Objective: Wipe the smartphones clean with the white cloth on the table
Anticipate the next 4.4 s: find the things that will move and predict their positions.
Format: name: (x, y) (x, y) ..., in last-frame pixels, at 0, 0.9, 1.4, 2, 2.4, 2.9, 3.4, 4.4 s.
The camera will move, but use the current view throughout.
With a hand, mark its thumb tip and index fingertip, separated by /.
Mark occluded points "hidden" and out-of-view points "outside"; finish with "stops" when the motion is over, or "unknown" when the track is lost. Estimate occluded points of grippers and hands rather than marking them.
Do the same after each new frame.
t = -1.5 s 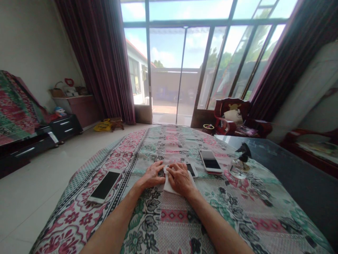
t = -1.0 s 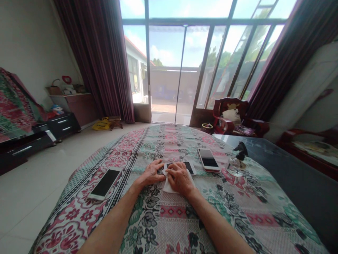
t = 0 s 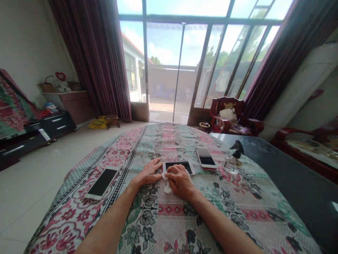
white cloth: (168, 186) (179, 179) (173, 182) (177, 181) (180, 178) (181, 178) (181, 177) (180, 181)
white smartphone: (179, 167) (176, 168) (176, 168) (175, 169) (175, 169) (171, 168) (172, 169) (173, 171)
right hand: (169, 179)/(164, 178) (183, 173)/(180, 172) (175, 171)/(171, 168) (177, 170)/(174, 169) (183, 169)/(180, 167) (183, 169)/(182, 164) (183, 168)/(182, 169) (182, 170)/(178, 171)

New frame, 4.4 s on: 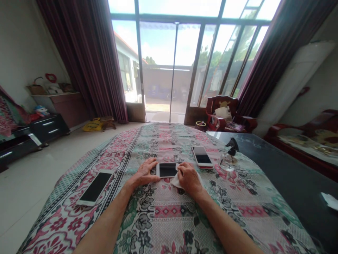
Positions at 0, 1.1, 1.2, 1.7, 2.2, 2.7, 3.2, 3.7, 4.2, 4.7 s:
white cloth: (177, 180) (177, 173) (178, 172) (164, 183) (168, 176) (162, 179) (177, 172) (175, 172) (180, 172) (182, 178)
right hand: (178, 169)/(174, 170) (180, 163)/(176, 165) (182, 163)/(179, 163) (163, 170)/(160, 171) (168, 165)/(166, 163) (161, 169)/(158, 168) (180, 163)/(178, 161) (178, 163)/(175, 162) (183, 163)/(180, 161) (186, 170)/(182, 167)

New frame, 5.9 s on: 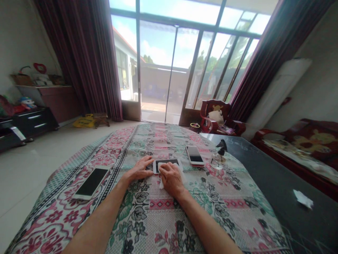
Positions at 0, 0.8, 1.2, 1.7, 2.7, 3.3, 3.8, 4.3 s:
white cloth: (162, 183) (162, 182) (174, 174) (171, 178) (170, 172) (164, 174) (167, 171) (168, 173)
right hand: (161, 173)/(158, 172) (162, 174)/(159, 172) (179, 167)/(175, 165) (174, 168)/(171, 167) (174, 163)/(172, 159) (155, 170)/(151, 165) (158, 167)/(155, 163) (167, 165)/(165, 161)

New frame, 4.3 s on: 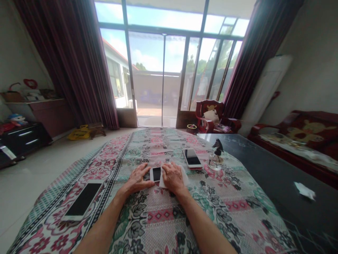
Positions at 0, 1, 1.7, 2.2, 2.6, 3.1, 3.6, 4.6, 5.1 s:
white cloth: (166, 179) (172, 178) (175, 178) (173, 187) (163, 191) (174, 186) (164, 191) (170, 185) (157, 192)
right hand: (164, 171)/(161, 167) (175, 169)/(173, 169) (176, 167)/(174, 167) (174, 176)/(171, 176) (160, 181)/(158, 180) (176, 175)/(174, 176) (160, 181)/(156, 180) (171, 175)/(166, 171) (153, 182)/(149, 181)

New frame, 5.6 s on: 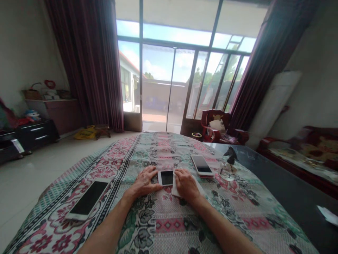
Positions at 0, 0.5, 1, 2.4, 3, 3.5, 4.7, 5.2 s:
white cloth: (176, 186) (171, 189) (176, 185) (177, 185) (178, 182) (176, 190) (173, 183) (174, 178)
right hand: (177, 176)/(173, 173) (169, 178)/(163, 175) (176, 175)/(172, 172) (178, 174)/(173, 172) (180, 173)/(176, 171) (174, 177)/(173, 178) (171, 169)/(167, 170) (175, 172)/(171, 169)

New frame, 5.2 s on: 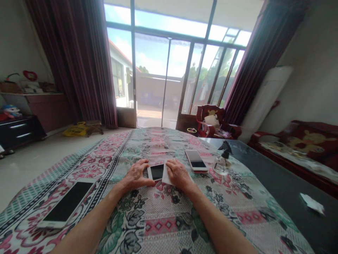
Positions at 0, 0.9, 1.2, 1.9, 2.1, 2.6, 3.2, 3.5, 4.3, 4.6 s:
white cloth: (167, 175) (156, 184) (169, 172) (158, 179) (157, 180) (167, 174) (163, 184) (159, 181) (155, 190) (155, 185)
white smartphone: (160, 171) (169, 170) (161, 172) (160, 173) (160, 173) (160, 173) (158, 174) (160, 174) (166, 172) (171, 170)
left hand: (153, 183)/(151, 169) (150, 183)/(151, 168) (151, 184)/(151, 167) (148, 183)/(151, 167) (148, 183)/(150, 167) (150, 185)/(151, 168) (151, 186)/(151, 169) (147, 184)/(151, 169) (143, 174)/(150, 173) (143, 174)/(149, 174)
right hand: (168, 168)/(164, 165) (155, 177)/(150, 174) (171, 168)/(168, 163) (155, 175)/(151, 171) (152, 176)/(147, 173) (167, 168)/(167, 167) (160, 175)/(157, 176) (155, 174)/(150, 173) (154, 181)/(150, 183) (152, 180)/(146, 179)

